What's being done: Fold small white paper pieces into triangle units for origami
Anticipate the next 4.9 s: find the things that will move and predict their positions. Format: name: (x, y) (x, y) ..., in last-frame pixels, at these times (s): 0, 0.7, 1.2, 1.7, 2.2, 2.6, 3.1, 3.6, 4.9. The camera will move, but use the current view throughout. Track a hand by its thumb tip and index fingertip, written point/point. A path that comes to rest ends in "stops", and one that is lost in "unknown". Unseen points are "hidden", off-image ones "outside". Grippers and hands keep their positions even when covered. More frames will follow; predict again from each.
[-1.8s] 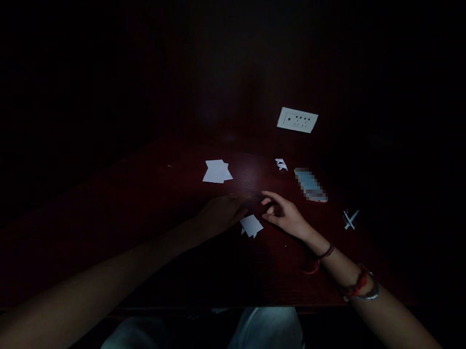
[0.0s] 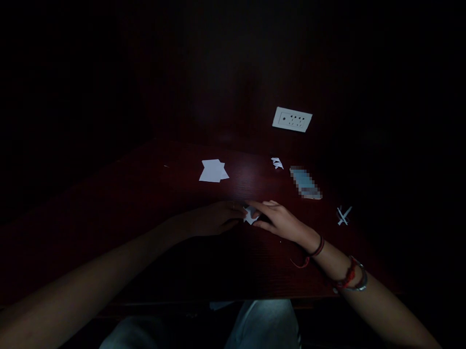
left hand: (238, 222)/(251, 221) (233, 223)/(251, 221) (235, 224)/(253, 219) (234, 222)/(250, 218) (229, 221)/(250, 218) (226, 222)/(249, 223) (227, 223)/(252, 222) (227, 229)/(253, 227) (227, 231)/(252, 228)
right hand: (256, 225)/(246, 202) (258, 221)/(246, 202) (258, 216)/(250, 194) (258, 214)/(249, 196) (257, 213)/(249, 198) (259, 225)/(247, 205) (260, 214)/(251, 198) (257, 231)/(245, 212) (264, 229)/(250, 210)

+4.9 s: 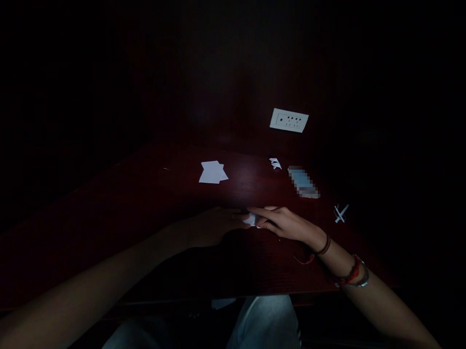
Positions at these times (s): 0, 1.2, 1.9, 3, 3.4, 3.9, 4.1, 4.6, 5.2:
right hand: (263, 227)/(249, 209) (264, 221)/(252, 202) (256, 216)/(248, 200) (261, 222)/(247, 211) (266, 223)/(253, 213) (255, 211)/(251, 189) (255, 211)/(251, 190) (258, 213)/(248, 197) (257, 211)/(247, 195)

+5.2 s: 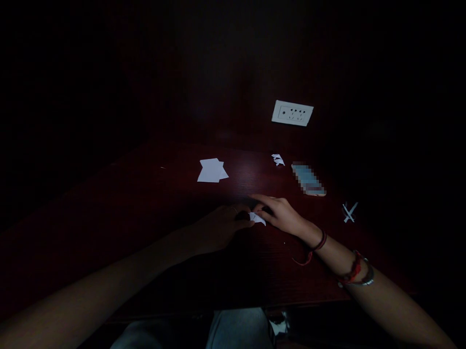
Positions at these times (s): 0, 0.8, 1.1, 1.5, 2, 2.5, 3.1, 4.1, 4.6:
small folded white paper unit: (258, 218) (255, 218) (255, 218) (255, 218) (254, 217) (254, 218) (255, 218) (255, 211) (255, 196)
left hand: (234, 229)/(256, 224) (236, 231)/(256, 225) (236, 231)/(256, 225) (235, 230)/(256, 225) (235, 230)/(255, 225) (236, 230)/(255, 226) (237, 228)/(257, 224) (220, 200)/(235, 192) (214, 192)/(229, 186)
right hand: (261, 213)/(249, 195) (262, 216)/(250, 202) (262, 217)/(250, 201) (264, 221)/(251, 207) (263, 221)/(251, 208) (261, 217)/(248, 203) (266, 219)/(259, 212) (262, 209)/(245, 194) (254, 205)/(253, 186)

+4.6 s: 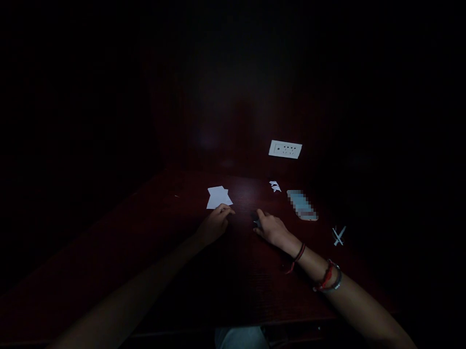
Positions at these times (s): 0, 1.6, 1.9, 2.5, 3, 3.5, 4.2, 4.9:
small folded white paper unit: (257, 224) (277, 192) (278, 194) stops
white rectangular paper sheet: (216, 198) (216, 198) (216, 198) (217, 197) (251, 228) (260, 241) (264, 249) (263, 253)
left hand: (223, 220)/(236, 215) (255, 197)/(254, 192) (242, 202)/(242, 196) (205, 204)/(205, 198) (233, 221)/(239, 216) (246, 262)/(256, 248) (242, 258)/(251, 243) (238, 252)/(242, 239)
right hand: (256, 231)/(255, 214) (282, 195)/(274, 187) unknown

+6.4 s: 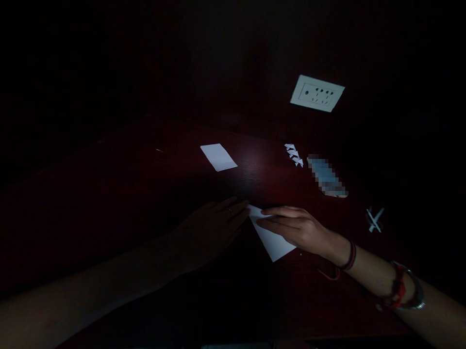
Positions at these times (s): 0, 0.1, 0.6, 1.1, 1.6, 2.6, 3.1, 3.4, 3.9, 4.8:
white rectangular paper sheet: (272, 232) (272, 232) (272, 233) (273, 232) (273, 233) (273, 222) (275, 227) stops
left hand: (239, 229)/(250, 213) (239, 229)/(249, 213) (238, 229)/(250, 214) (238, 227)/(250, 214) (237, 228)/(251, 214) (242, 228)/(254, 221) (257, 251)/(267, 236) (259, 249)/(269, 236) (260, 249)/(268, 238) (259, 250)/(266, 239)
right hand: (277, 230)/(258, 225) (276, 229)/(259, 224) (280, 228)/(260, 226) (267, 220)/(248, 203) (273, 221)/(254, 204) (287, 228)/(281, 192) (283, 223)/(279, 192) (281, 224)/(273, 195) (278, 223)/(273, 193) (279, 221)/(270, 198)

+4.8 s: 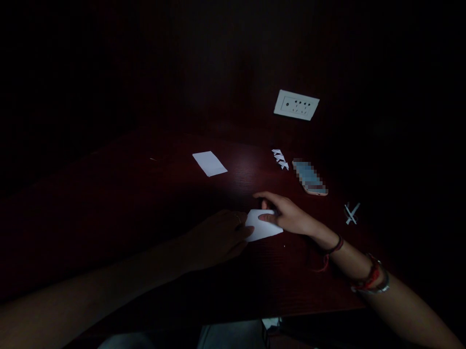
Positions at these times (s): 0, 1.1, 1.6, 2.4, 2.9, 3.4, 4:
white rectangular paper sheet: (261, 224) (250, 224) (245, 219) (245, 214) (246, 218) (247, 217) (250, 217)
left hand: (245, 242)/(252, 233) (238, 236)/(249, 226) (227, 221)/(232, 217) (231, 228)/(239, 226) (236, 231)/(239, 231) (234, 225)/(242, 224) (237, 226)/(246, 231)
right hand: (263, 216)/(254, 197) (265, 232)/(248, 217) (268, 224)/(253, 215) (266, 228)/(255, 222) (264, 229)/(259, 235) (267, 226)/(260, 224) (268, 225)/(261, 222)

